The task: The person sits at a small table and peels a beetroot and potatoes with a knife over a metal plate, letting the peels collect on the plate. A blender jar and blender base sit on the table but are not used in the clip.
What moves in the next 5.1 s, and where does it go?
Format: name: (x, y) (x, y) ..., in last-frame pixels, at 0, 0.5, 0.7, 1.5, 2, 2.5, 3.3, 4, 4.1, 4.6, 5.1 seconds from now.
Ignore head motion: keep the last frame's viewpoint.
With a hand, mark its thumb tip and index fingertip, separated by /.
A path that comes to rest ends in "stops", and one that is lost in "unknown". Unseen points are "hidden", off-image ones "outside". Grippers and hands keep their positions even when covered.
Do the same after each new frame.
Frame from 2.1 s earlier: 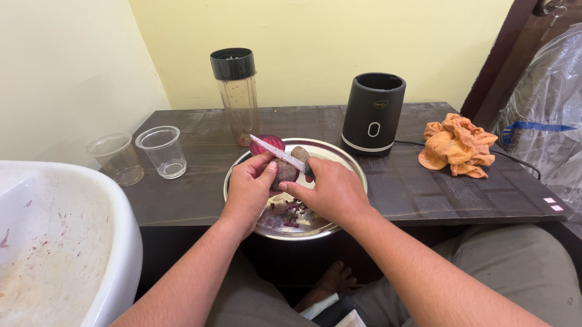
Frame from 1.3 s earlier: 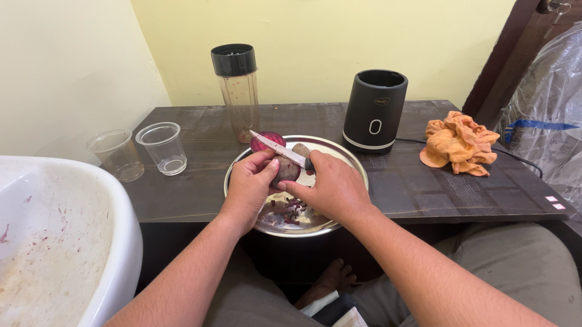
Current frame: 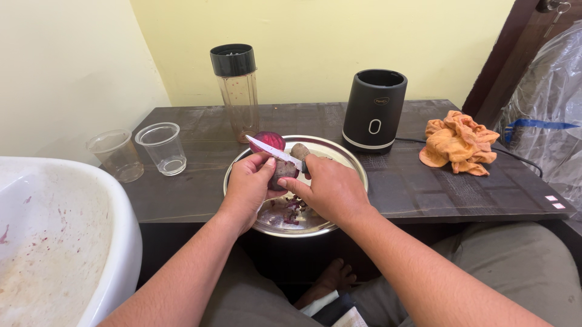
dark-handled paring knife: (287, 157) (285, 160) (285, 164) (294, 154) (294, 154) (294, 154) (290, 157) (287, 160) (287, 161) (302, 144) (290, 158)
left hand: (272, 159)/(284, 155) (272, 160)/(284, 157) (270, 161)/(280, 154) (269, 157)/(277, 150) (271, 158)/(279, 152) (272, 159)/(281, 152) (269, 160)/(279, 158) (269, 159)/(278, 155) (269, 159)/(279, 154) (263, 154)/(275, 143) (271, 159)/(281, 154)
right hand: (282, 183)/(301, 157) (280, 183)/(307, 177) (283, 180)/(309, 181) (283, 182)/(317, 175) (284, 182)/(317, 175) (284, 183)/(315, 172) (282, 184)/(311, 177) (282, 181)/(308, 177) (283, 181)/(310, 177) (295, 164)/(312, 164) (284, 191)/(313, 176)

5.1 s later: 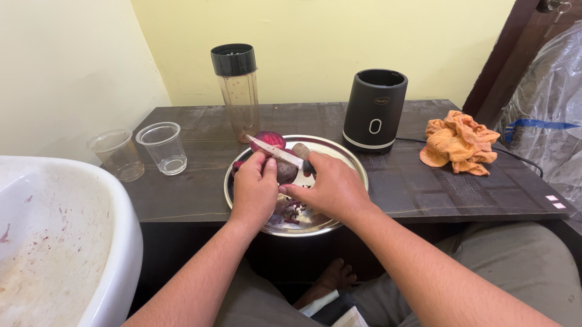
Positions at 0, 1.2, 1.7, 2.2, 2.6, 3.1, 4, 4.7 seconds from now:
dark-handled paring knife: (289, 158) (291, 159) (288, 159) (287, 160) (286, 163) (291, 158) (300, 152) (306, 146)
partly peeled beetroot half: (284, 169) (285, 171) (284, 173) (284, 173) (284, 174) (275, 166) (294, 182) (249, 151)
left hand: (271, 159)/(281, 154) (273, 162)/(282, 154) (272, 161)/(284, 159) (272, 161)/(286, 163) (273, 161)/(286, 159) (265, 156)/(271, 146) (285, 170)/(294, 164) (236, 145)/(240, 133)
right hand: (284, 191)/(312, 175) (282, 189)/(307, 169) (282, 186)/(300, 155) (280, 186)/(297, 154) (280, 186)/(305, 170) (301, 159)/(314, 175) (316, 173)/(315, 164) (313, 164)/(318, 156)

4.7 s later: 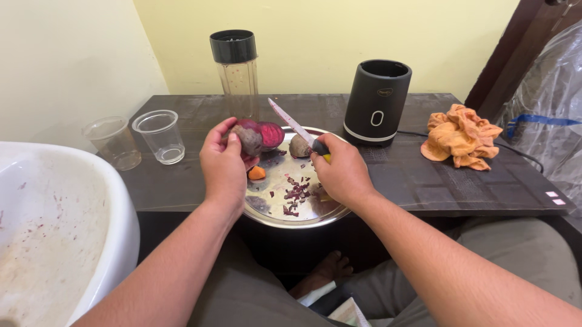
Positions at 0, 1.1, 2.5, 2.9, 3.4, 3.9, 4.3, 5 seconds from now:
dark-handled paring knife: (305, 134) (291, 144) (292, 147) (292, 149) (290, 148) (285, 152) (294, 141) (295, 142)
partly peeled beetroot half: (246, 139) (285, 158) (284, 160) (283, 160) (282, 159) (282, 156) (281, 159) (275, 155)
left hand: (232, 133)/(237, 120) (272, 150)/(282, 136) (269, 151)/(279, 141) (271, 153)/(280, 141) (270, 152)/(279, 142) (270, 151)/(278, 138) (271, 151)/(279, 138) (263, 150)/(270, 136)
right hand: (311, 153)/(317, 146) (287, 175)/(306, 153) (286, 173)/(306, 150) (285, 173)/(308, 158) (285, 172)/(310, 164) (286, 172)/(306, 161) (294, 151)/(315, 161) (294, 156)/(314, 160)

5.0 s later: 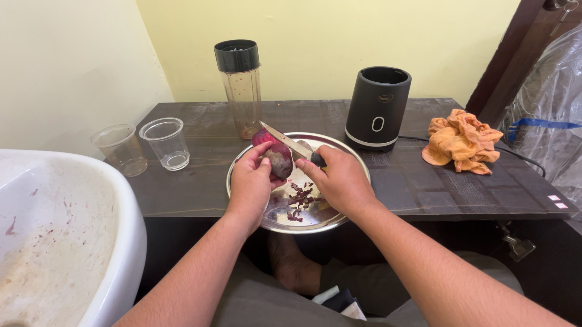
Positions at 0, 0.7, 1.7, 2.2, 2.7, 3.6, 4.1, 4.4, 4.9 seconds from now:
left hand: (266, 157)/(274, 143) (267, 157)/(274, 143) (279, 161)/(283, 146) (279, 160)/(281, 148) (279, 159)/(281, 148) (276, 158)/(279, 149) (277, 158)/(281, 150) (278, 158)/(282, 150) (275, 159)/(282, 154)
right hand: (297, 163)/(317, 167) (305, 156)/(315, 159) (289, 182)/(317, 172) (288, 182)/(302, 150) (288, 181)/(310, 164) (288, 172)/(312, 163) (288, 182)/(311, 160) (286, 181)/(310, 162) (284, 182)/(304, 158)

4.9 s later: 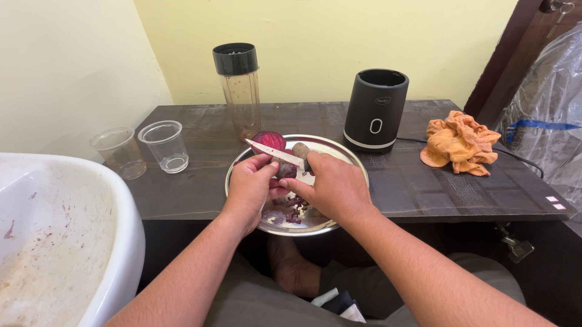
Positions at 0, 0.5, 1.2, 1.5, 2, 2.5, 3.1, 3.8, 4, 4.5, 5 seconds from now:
dark-handled paring knife: (289, 157) (287, 157) (287, 158) (288, 158) (286, 164) (296, 152) (290, 156) (292, 158) (296, 148) (300, 144) (294, 156)
partly peeled beetroot half: (285, 168) (283, 167) (284, 166) (284, 166) (284, 163) (273, 162) (279, 167) (284, 171) (283, 167) (276, 159) (290, 170)
left hand: (274, 162)/(282, 158) (273, 163)/(281, 156) (274, 163)/(281, 160) (275, 163)/(282, 159) (274, 165)/(280, 152) (266, 161)/(262, 140) (272, 160)/(280, 151) (284, 173)/(279, 160) (283, 174)/(282, 147) (270, 160)/(265, 147) (277, 163)/(288, 159)
right hand: (283, 185)/(303, 161) (282, 183)/(299, 153) (284, 182)/(306, 164) (285, 181)/(311, 173) (285, 179)/(315, 180) (293, 168)/(320, 173) (284, 183)/(311, 173) (302, 175)/(312, 169) (304, 167)/(312, 162) (305, 163)/(313, 161) (288, 185)/(311, 174)

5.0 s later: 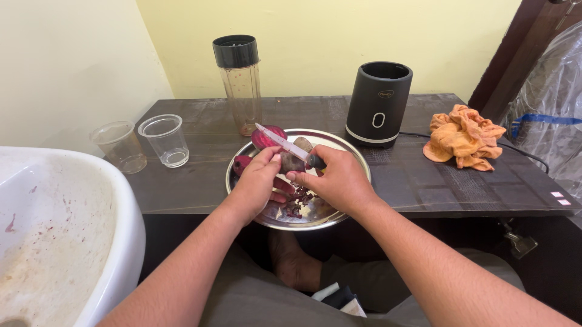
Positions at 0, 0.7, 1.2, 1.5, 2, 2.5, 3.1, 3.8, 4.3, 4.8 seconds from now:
dark-handled paring knife: (295, 150) (293, 152) (291, 155) (291, 154) (290, 156) (290, 156) (291, 158) (289, 161) (303, 140) (295, 148)
right hand: (289, 179)/(311, 168) (286, 187)/(314, 172) (285, 189)/(315, 177) (285, 188)/(314, 173) (285, 188)/(314, 177) (286, 182)/(314, 177) (283, 184)/(315, 179) (287, 176)/(316, 181) (297, 160)/(312, 154) (286, 176)/(316, 169)

